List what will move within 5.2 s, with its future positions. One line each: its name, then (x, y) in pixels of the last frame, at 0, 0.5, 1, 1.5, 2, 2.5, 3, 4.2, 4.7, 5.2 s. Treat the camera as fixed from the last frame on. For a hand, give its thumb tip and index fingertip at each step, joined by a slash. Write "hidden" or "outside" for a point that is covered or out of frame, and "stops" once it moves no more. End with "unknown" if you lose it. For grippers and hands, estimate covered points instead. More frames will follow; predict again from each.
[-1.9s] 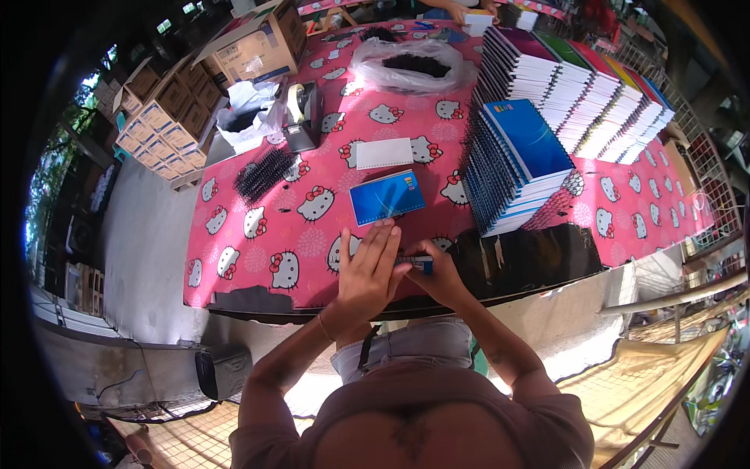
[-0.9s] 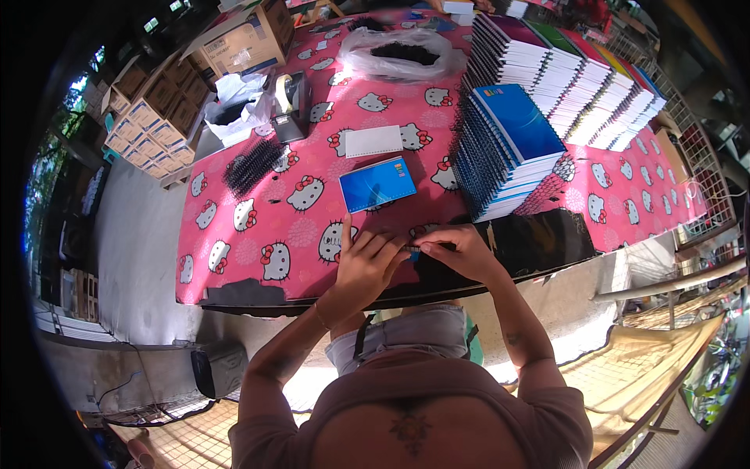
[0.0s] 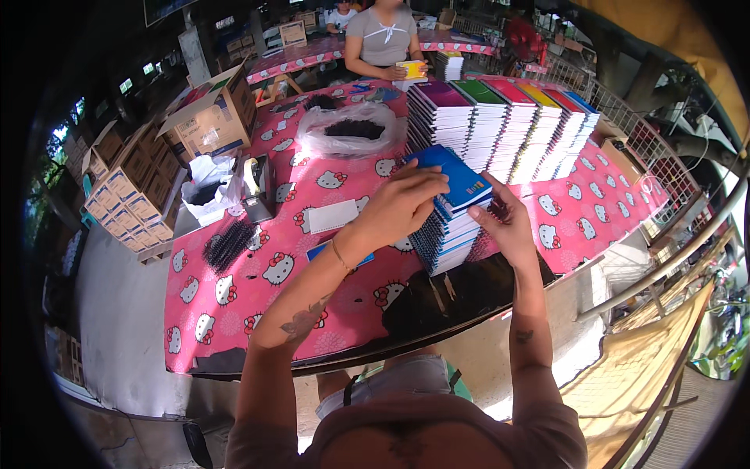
blue spiral notebook: (340, 254) (340, 254) (354, 268) (371, 307) (379, 310) (378, 310) (372, 306) stops
left hand: (427, 193)/(443, 183) (383, 217)/(390, 198) (342, 277)/(345, 265) (368, 300)/(363, 293) (322, 252)/(321, 239) (363, 311)/(365, 287) (278, 250)/(266, 230) (321, 316)/(320, 304) (328, 309)/(322, 297) (338, 310)/(334, 296)
right hand: (470, 211)/(485, 178) (507, 219)/(522, 187) (394, 288)/(399, 260) (385, 303)/(389, 292) (388, 305)/(396, 296) (386, 313)/(397, 292) (381, 311)/(382, 300) stops

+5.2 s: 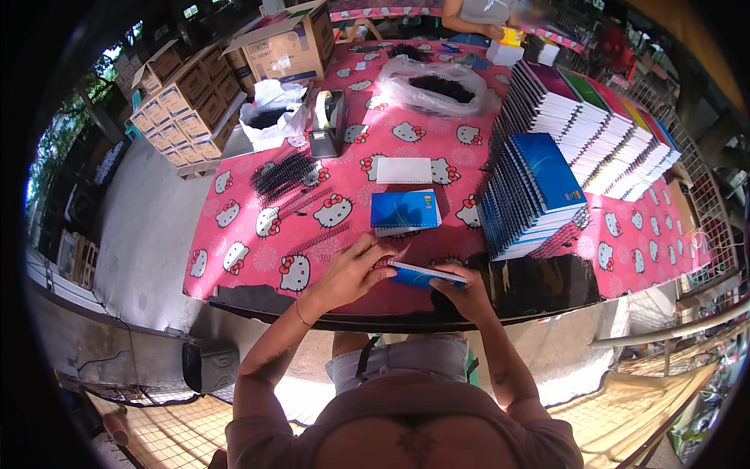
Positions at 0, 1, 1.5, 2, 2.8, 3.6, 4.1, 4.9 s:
blue spiral notebook: (425, 277) (423, 281) (414, 276) (410, 279) (419, 280) (457, 253) (564, 151) (548, 164)
black spiral binding coil: (332, 237) (353, 256) (383, 266) (394, 266) hidden hidden hidden hidden
left hand: (390, 271)/(390, 255) (420, 297)/(400, 247) (432, 308)/(420, 260) (434, 321)/(435, 279) (438, 289)/(439, 280) (446, 260)/(459, 244) (552, 132)/(554, 114) (403, 233)/(410, 218)
right hand: (431, 284)/(431, 270) (424, 284)/(422, 274) (424, 286)/(422, 268) (426, 288)/(423, 270) (455, 287)/(449, 276) (488, 279)/(502, 260) (590, 172)/(585, 146) (485, 243)/(489, 217)

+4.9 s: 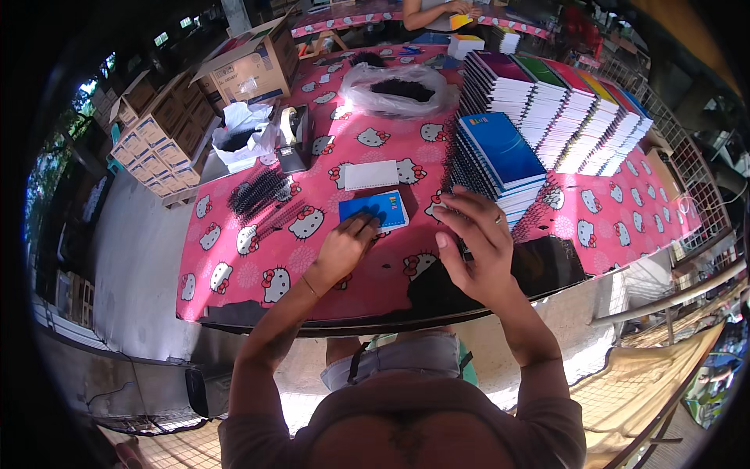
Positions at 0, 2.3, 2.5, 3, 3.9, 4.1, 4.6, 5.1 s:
blue spiral notebook: (371, 212) (399, 269) (394, 269) (396, 267) (396, 267) (395, 268) (396, 264) (388, 273)
black spiral binding coil: hidden hidden (273, 223) (323, 266) (327, 264) (332, 263) (329, 245) (369, 259)
left hand: (374, 236)/(378, 220) (304, 214)/(300, 204) (298, 218)/(294, 208) (349, 272)/(348, 261) (353, 265)/(351, 255) (363, 266)/(358, 252) (390, 281)/(368, 243) (392, 285)/(364, 238)
right hand: (443, 233)/(442, 208) (409, 273)/(411, 262) (404, 272)/(403, 261) (405, 274)/(404, 263) (406, 274)/(404, 264) (407, 274)/(405, 264) (405, 267)/(403, 256) (398, 273)/(394, 261)

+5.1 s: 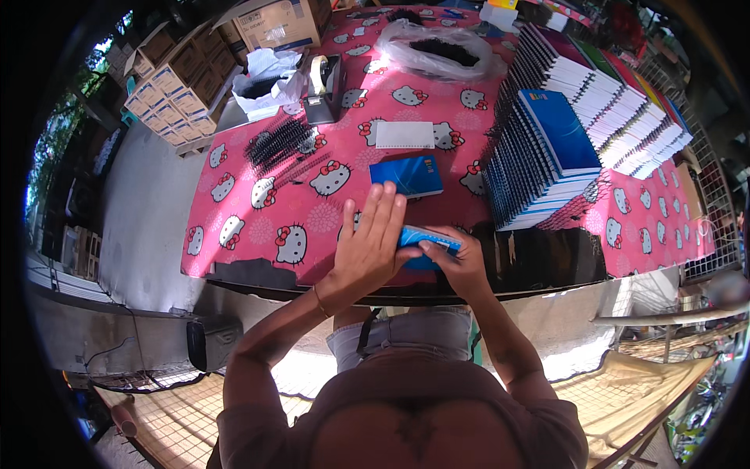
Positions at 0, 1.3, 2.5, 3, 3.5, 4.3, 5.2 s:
blue spiral notebook: (418, 246) (417, 243) (414, 248) (418, 250) (559, 118) (556, 118) (560, 129)
blue spiral notebook: (405, 176) (405, 176) (405, 176) (405, 176) (405, 176) (405, 176) (433, 240)
black spiral binding coil: (396, 227) (416, 237) hidden hidden hidden hidden hidden
left hand: (418, 258)/(394, 204) (436, 272)/(418, 223) (426, 253)/(431, 237) (428, 258)/(435, 242) (524, 131)/(548, 124) (543, 87)/(532, 87) (417, 233)/(424, 220)
right hand: (427, 246)/(423, 232) (426, 252)/(420, 232) (444, 256)/(442, 236) (452, 253)/(455, 247) (581, 175)/(608, 151) (559, 140)/(558, 142) (438, 245)/(446, 231)

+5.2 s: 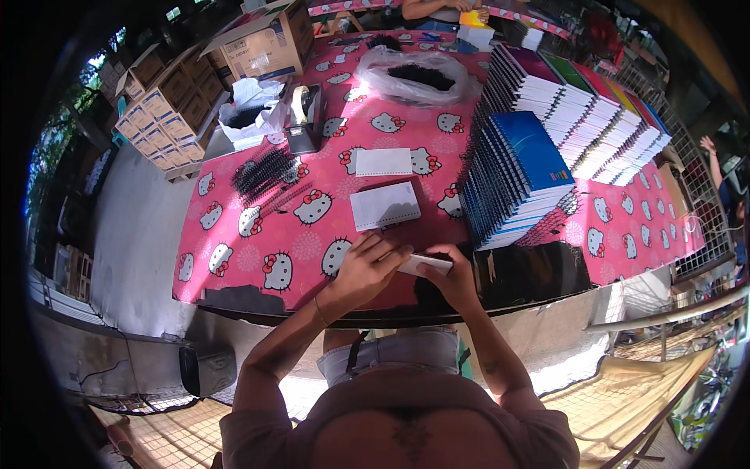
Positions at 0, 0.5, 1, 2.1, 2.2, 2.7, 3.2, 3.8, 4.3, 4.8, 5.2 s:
blue spiral notebook: (416, 264) (414, 270) (418, 269) (400, 275) (400, 276) (401, 270) (401, 270) (401, 272) (401, 274) (402, 272) (409, 264)
black spiral binding coil: hidden hidden hidden (277, 192) (281, 204) (330, 262) (332, 257) (345, 257) (344, 258) (340, 253) (342, 226)
left hand: (400, 257)/(405, 245) (388, 228)/(377, 220) (403, 252)/(404, 246) (299, 189)/(298, 175) (304, 197)/(304, 185) (357, 270)/(357, 260) (359, 265)/(356, 255) (361, 263)/(366, 253) (357, 263)/(367, 255) (370, 272)/(369, 252) (399, 288)/(379, 244)
right hand: (421, 269)/(428, 255) (420, 275)/(425, 265) (426, 273)/(443, 253) (414, 279)/(411, 266) (413, 278)/(408, 265) (414, 278)/(411, 264) (414, 278)/(412, 265) (414, 282)/(409, 269) (414, 281)/(408, 269) (413, 279)/(411, 267) (418, 269)/(419, 256)

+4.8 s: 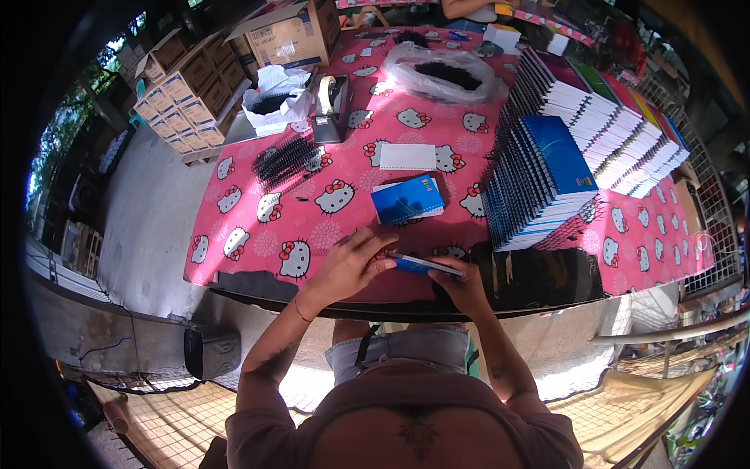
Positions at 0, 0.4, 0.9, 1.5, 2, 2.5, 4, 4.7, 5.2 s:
blue spiral notebook: (424, 265) (431, 257) (432, 260) (422, 272) (423, 258) (416, 265) (425, 266) (563, 151) (567, 154)
black spiral binding coil: (361, 243) (364, 215) (383, 224) (403, 258) (401, 246) (393, 251) hidden hidden hidden
left hand: (389, 263)/(390, 244) (417, 281)/(401, 237) (423, 281)/(407, 230) (431, 303)/(423, 257) (433, 293)/(422, 244) (439, 305)/(435, 260) (431, 274)/(445, 250) (551, 123)/(549, 103) (404, 223)/(414, 208)
right hand: (431, 274)/(429, 261) (437, 263)/(439, 251) (435, 267)/(436, 253) (429, 274)/(426, 256) (429, 270)/(428, 254) (428, 276)/(424, 255) (458, 266)/(464, 254) (577, 150)/(585, 129) (506, 261)/(506, 243)

